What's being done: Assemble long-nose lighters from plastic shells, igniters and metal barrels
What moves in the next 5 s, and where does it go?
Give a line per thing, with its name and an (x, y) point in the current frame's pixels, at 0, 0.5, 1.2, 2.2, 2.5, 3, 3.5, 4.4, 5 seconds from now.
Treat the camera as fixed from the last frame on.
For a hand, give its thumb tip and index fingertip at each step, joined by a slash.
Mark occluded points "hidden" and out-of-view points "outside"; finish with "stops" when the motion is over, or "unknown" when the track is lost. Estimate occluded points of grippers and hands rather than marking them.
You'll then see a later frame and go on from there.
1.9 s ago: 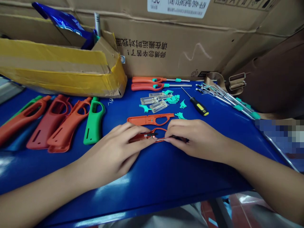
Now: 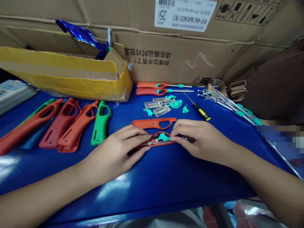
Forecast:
teal plastic trigger: (163, 137) (163, 138) (159, 139) (157, 142) (158, 142) (159, 143) (161, 144) (158, 138) (158, 139)
left hand: (148, 146)/(155, 141) (148, 147)/(156, 141) (148, 147)/(155, 142) (147, 149)/(155, 141) (146, 153)/(157, 144) (145, 154)/(156, 142) (136, 155)/(160, 140) (144, 153)/(159, 145) (146, 155)/(158, 146)
right hand: (174, 136)/(172, 141) (173, 139)/(172, 143) (170, 141)/(166, 146) (169, 145)/(168, 150) (167, 145)/(163, 147) (169, 148)/(166, 147) (170, 147)/(170, 149) (168, 142)/(168, 144) (171, 141)/(168, 144)

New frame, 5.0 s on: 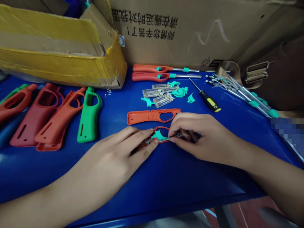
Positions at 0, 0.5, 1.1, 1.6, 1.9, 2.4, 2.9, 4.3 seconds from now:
orange lighter body with metal barrel: (153, 138) (152, 139) (154, 139) (153, 140) (154, 140) (154, 139) (156, 137) (152, 131)
teal plastic trigger: (159, 135) (157, 136) (158, 137) (158, 137) (159, 137) (159, 136) (160, 135) (160, 129)
left hand: (144, 155)/(159, 143) (145, 155)/(158, 144) (142, 155)/(157, 145) (143, 153)/(161, 142) (145, 153)/(165, 142) (144, 154)/(161, 143) (141, 150)/(157, 142) (140, 139)/(146, 134)
right hand: (174, 137)/(171, 140) (174, 146)/(168, 145) (178, 151)/(171, 155) (178, 151)/(170, 153) (178, 150)/(173, 156) (177, 149)/(177, 159) (179, 140)/(178, 149) (175, 129)/(179, 130)

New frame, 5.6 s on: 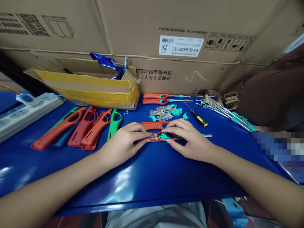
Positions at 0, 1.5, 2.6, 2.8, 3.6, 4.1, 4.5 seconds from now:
orange lighter body with metal barrel: (157, 137) (157, 140) (160, 140) stops
orange cover half-shell: (156, 125) (156, 125) (157, 126) (158, 126) (162, 134) (161, 138) (161, 138)
left hand: (150, 140)/(155, 137) (153, 143)/(157, 141) (148, 143)/(149, 143) (148, 142)/(149, 143) (152, 143)/(153, 132) (151, 144)/(153, 137) (151, 144)/(153, 137)
right hand: (168, 140)/(161, 134) (171, 150)/(159, 142) (176, 129)/(171, 128) (175, 128)/(173, 130) (170, 140)/(166, 129) (169, 143)/(165, 134) (169, 144)/(165, 134)

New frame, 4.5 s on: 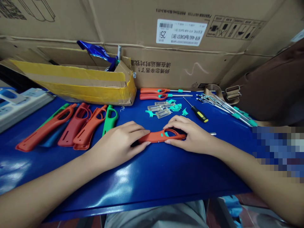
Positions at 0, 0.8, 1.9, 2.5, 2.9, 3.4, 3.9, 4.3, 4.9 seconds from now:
orange lighter body with metal barrel: (159, 140) (159, 140) (159, 134) (157, 137) (156, 141) (156, 143) (159, 139) (160, 139) (154, 120)
orange cover half-shell: (159, 136) (159, 136) (159, 132) (156, 136) (155, 139) (155, 141) (158, 137) (159, 137) (150, 119)
teal barrel collar: hidden hidden hidden hidden (204, 129) (205, 134) (199, 127) (194, 122) (189, 116)
left hand: (148, 142)/(151, 134) (149, 144)/(151, 135) (146, 138)/(150, 132) (153, 129)/(147, 147) (154, 149)/(158, 140) (155, 149)/(160, 142) (152, 147)/(153, 137) (150, 143)/(153, 135) (137, 127)/(137, 121)
right hand: (167, 141)/(164, 132) (166, 142)/(164, 133) (172, 136)/(172, 133) (168, 143)/(160, 128) (167, 144)/(160, 134) (164, 146)/(159, 139) (175, 141)/(173, 139) (172, 142)/(174, 139) (189, 119)/(188, 117)

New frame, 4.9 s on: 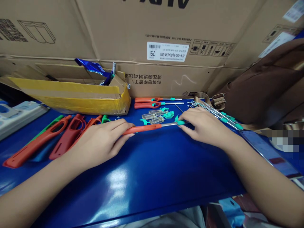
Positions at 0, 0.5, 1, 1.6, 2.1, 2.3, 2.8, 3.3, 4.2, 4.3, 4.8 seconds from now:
orange lighter body with metal barrel: (147, 129) (147, 142) (145, 144) (150, 141) (150, 143) (150, 141) (155, 141) (155, 142) (148, 147) (147, 146) (160, 145)
orange cover half-shell: (144, 128) (144, 140) (142, 143) (147, 139) (149, 142) (148, 139) (152, 139) (152, 141) (146, 146) (146, 145) (157, 143)
teal plastic trigger: (155, 142) (151, 141) (149, 141) (154, 139) (154, 141) (154, 139) (160, 139) (160, 141) (163, 141) (164, 141) (166, 142)
black and yellow screwdriver: (181, 111) (181, 111) (181, 111) (181, 111) (181, 111) (181, 111) (181, 111) (185, 115) (131, 125) (132, 125) (168, 117)
teal barrel collar: (181, 123) (167, 139) (167, 139) (169, 138) (168, 140) (169, 137) (174, 134) (174, 136) (175, 136) stops
small metal screw: hidden hidden hidden hidden hidden hidden hidden hidden (112, 122) (112, 124) (129, 128)
left hand: (131, 136)/(131, 130) (142, 147)/(141, 148) (145, 144)/(137, 156) (143, 148)/(146, 137) (142, 149)/(146, 141) (143, 147)/(147, 135) (141, 146)/(143, 138) (139, 148)/(143, 138) (141, 154)/(146, 147) (141, 154)/(147, 147) (148, 151)/(154, 143)
right hand: (180, 126)/(180, 124) (166, 143)/(165, 140) (166, 144)/(164, 141) (167, 142)/(168, 140) (165, 144)/(169, 144) (167, 139)/(169, 139) (173, 138)/(176, 135) (189, 118)/(191, 116) (137, 126)/(139, 127) (138, 126)/(141, 126) (175, 106)/(178, 113)

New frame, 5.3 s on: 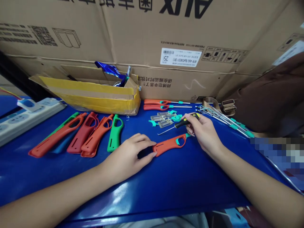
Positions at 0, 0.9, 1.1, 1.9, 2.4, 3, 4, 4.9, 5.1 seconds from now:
black and yellow screwdriver: (180, 124) (181, 128) (180, 130) (180, 132) (179, 136) (172, 131) (169, 137) (164, 137) (161, 135)
small metal screw: (158, 134) (154, 145) (155, 146) (153, 149) (155, 149) (150, 151) (154, 153) hidden hidden
left hand: (155, 153)/(158, 146) (156, 147)/(158, 149) (156, 147)/(159, 149) (156, 150)/(159, 152) (156, 150)/(158, 152) (158, 159)/(162, 144) stops
right hand: (184, 114)/(186, 120) (192, 112)/(188, 122) (191, 113)/(186, 122) (189, 119)/(185, 125) (192, 130)/(184, 130) (178, 109)/(178, 120) (176, 119)/(176, 128) (166, 141)/(165, 113) (167, 138)/(162, 109)

